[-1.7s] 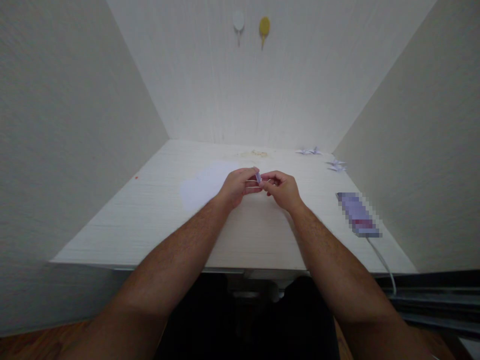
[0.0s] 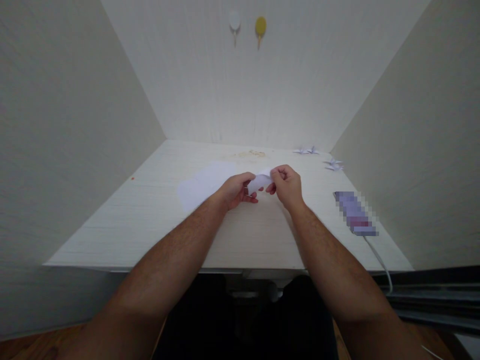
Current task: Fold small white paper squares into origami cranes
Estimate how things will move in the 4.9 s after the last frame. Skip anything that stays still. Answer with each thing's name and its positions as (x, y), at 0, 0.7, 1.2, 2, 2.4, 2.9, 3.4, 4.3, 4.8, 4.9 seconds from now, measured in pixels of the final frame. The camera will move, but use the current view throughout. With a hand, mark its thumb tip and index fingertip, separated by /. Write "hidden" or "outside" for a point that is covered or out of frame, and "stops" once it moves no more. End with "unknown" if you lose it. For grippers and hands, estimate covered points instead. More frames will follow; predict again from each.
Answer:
folded white paper square: (260, 182) (259, 180) (253, 175) (256, 180) (255, 181) (258, 181) stops
left hand: (256, 178)/(262, 182) (260, 180)/(259, 179) (256, 180)/(254, 176) (259, 191)/(256, 178) (258, 194)/(256, 178) (260, 193)/(256, 179) (261, 196)/(260, 187) (264, 195)/(262, 188) (267, 187)/(263, 188) (265, 187)/(262, 189)
right hand: (271, 168)/(272, 174) (265, 181)/(261, 179) (262, 187)/(258, 184) (265, 187)/(267, 184) (265, 187)/(266, 184) (265, 183)/(269, 182) (266, 182)/(269, 181) (266, 180)/(271, 178) (266, 179)/(273, 172) (265, 179)/(273, 171)

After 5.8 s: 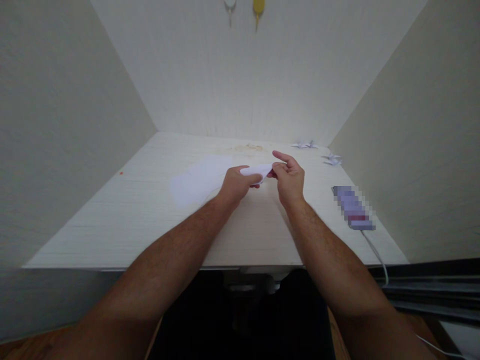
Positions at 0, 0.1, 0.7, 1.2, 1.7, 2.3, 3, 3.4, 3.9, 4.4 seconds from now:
left hand: (262, 178)/(258, 177) (262, 178)/(259, 176) (260, 175)/(255, 174) (261, 177)/(255, 177) (257, 176)/(251, 171) (256, 170)/(252, 170) (255, 173)/(250, 165) (255, 174)/(247, 171) (262, 178)/(253, 173) (264, 175)/(256, 179)
right hand: (273, 163)/(273, 152) (270, 164)/(273, 153) (257, 178)/(262, 170) (263, 173)/(268, 176) (264, 172)/(267, 168) (256, 180)/(262, 178) (259, 179)/(258, 178) (261, 175)/(259, 175) (265, 169)/(268, 171) (265, 169)/(269, 171)

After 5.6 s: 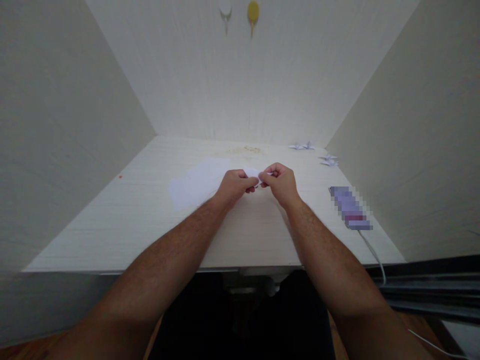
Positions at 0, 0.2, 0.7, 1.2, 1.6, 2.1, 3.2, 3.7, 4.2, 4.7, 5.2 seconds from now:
left hand: (259, 181)/(254, 183) (253, 174)/(245, 180) (254, 172)/(246, 179) (256, 174)/(247, 180) (257, 175)/(251, 182) (255, 175)/(252, 182) (258, 172)/(256, 169) (259, 173)/(256, 168) (259, 175)/(260, 171) (259, 185)/(266, 179) (252, 182)/(255, 171)
right hand: (259, 174)/(265, 174) (256, 173)/(263, 170) (251, 177)/(258, 182) (255, 177)/(262, 180) (265, 168)/(270, 172) (263, 168)/(267, 170) (254, 179)/(259, 178) (255, 177)/(259, 177) (258, 175)/(260, 174) (259, 179)/(258, 175) (262, 179)/(255, 176)

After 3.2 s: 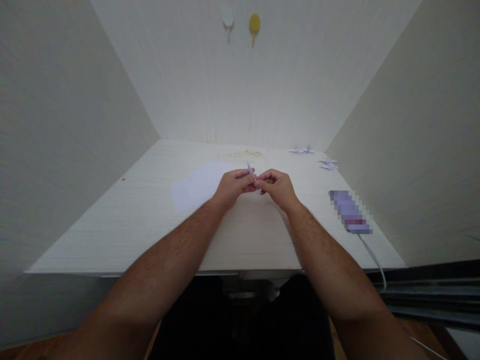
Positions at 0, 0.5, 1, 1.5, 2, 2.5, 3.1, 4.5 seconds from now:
folded white paper square: (252, 175) (253, 176) (255, 177) (259, 183) (256, 184) (257, 186) (255, 175) (256, 174)
left hand: (258, 175)/(256, 172) (259, 176)/(256, 171) (259, 178)/(260, 175) (259, 188)/(265, 182) (252, 185)/(255, 174) (257, 178)/(254, 179) (249, 172)/(248, 173) (257, 176)/(252, 179)

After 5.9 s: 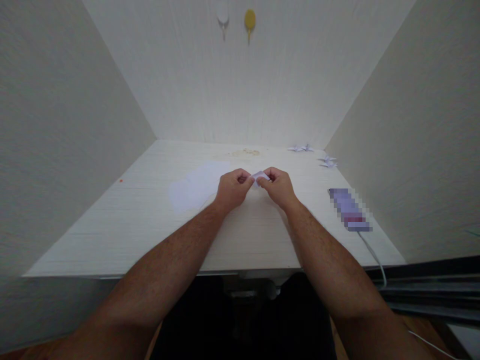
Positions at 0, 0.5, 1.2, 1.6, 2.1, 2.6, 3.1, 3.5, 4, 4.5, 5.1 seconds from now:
folded white paper square: (258, 178) (259, 181) (254, 183) (258, 179) (253, 185) (254, 179) (250, 182) (252, 194) (262, 206) stops
left hand: (254, 179)/(251, 183) (254, 182)/(253, 185) (251, 175)/(248, 179) (254, 176)/(250, 180) (254, 177)/(251, 177) (250, 176)/(245, 174) (249, 175)/(246, 174) (253, 188)/(253, 183) (257, 209)/(261, 210) (259, 209)/(262, 207) (258, 209)/(264, 207)
right hand: (257, 178)/(260, 180) (254, 181)/(257, 181) (258, 177)/(260, 182) (263, 175)/(265, 180) (258, 181)/(261, 185) (260, 178)/(264, 175) (256, 182)/(258, 181) (260, 195)/(257, 192) (270, 213)/(266, 205) (272, 209)/(269, 207) (270, 206)/(266, 208)

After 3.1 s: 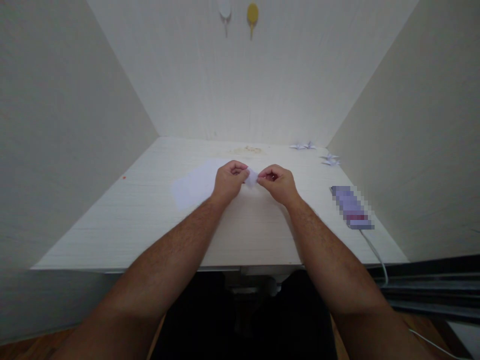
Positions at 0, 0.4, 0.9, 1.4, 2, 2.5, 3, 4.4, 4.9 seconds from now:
folded white paper square: (251, 179) (253, 191) (264, 203) stops
left hand: (251, 172)/(247, 171) (254, 185)/(254, 180) (259, 206)/(262, 207) (260, 206)/(263, 204) (259, 206)/(265, 204) (257, 208)/(264, 200) stops
right hand: (258, 179)/(259, 178) (261, 192)/(258, 189) (271, 210)/(267, 202) (273, 206)/(270, 204) (271, 203)/(267, 205) (272, 205)/(269, 205) (272, 202)/(269, 203) (266, 199)/(270, 202) (267, 200)/(270, 198)

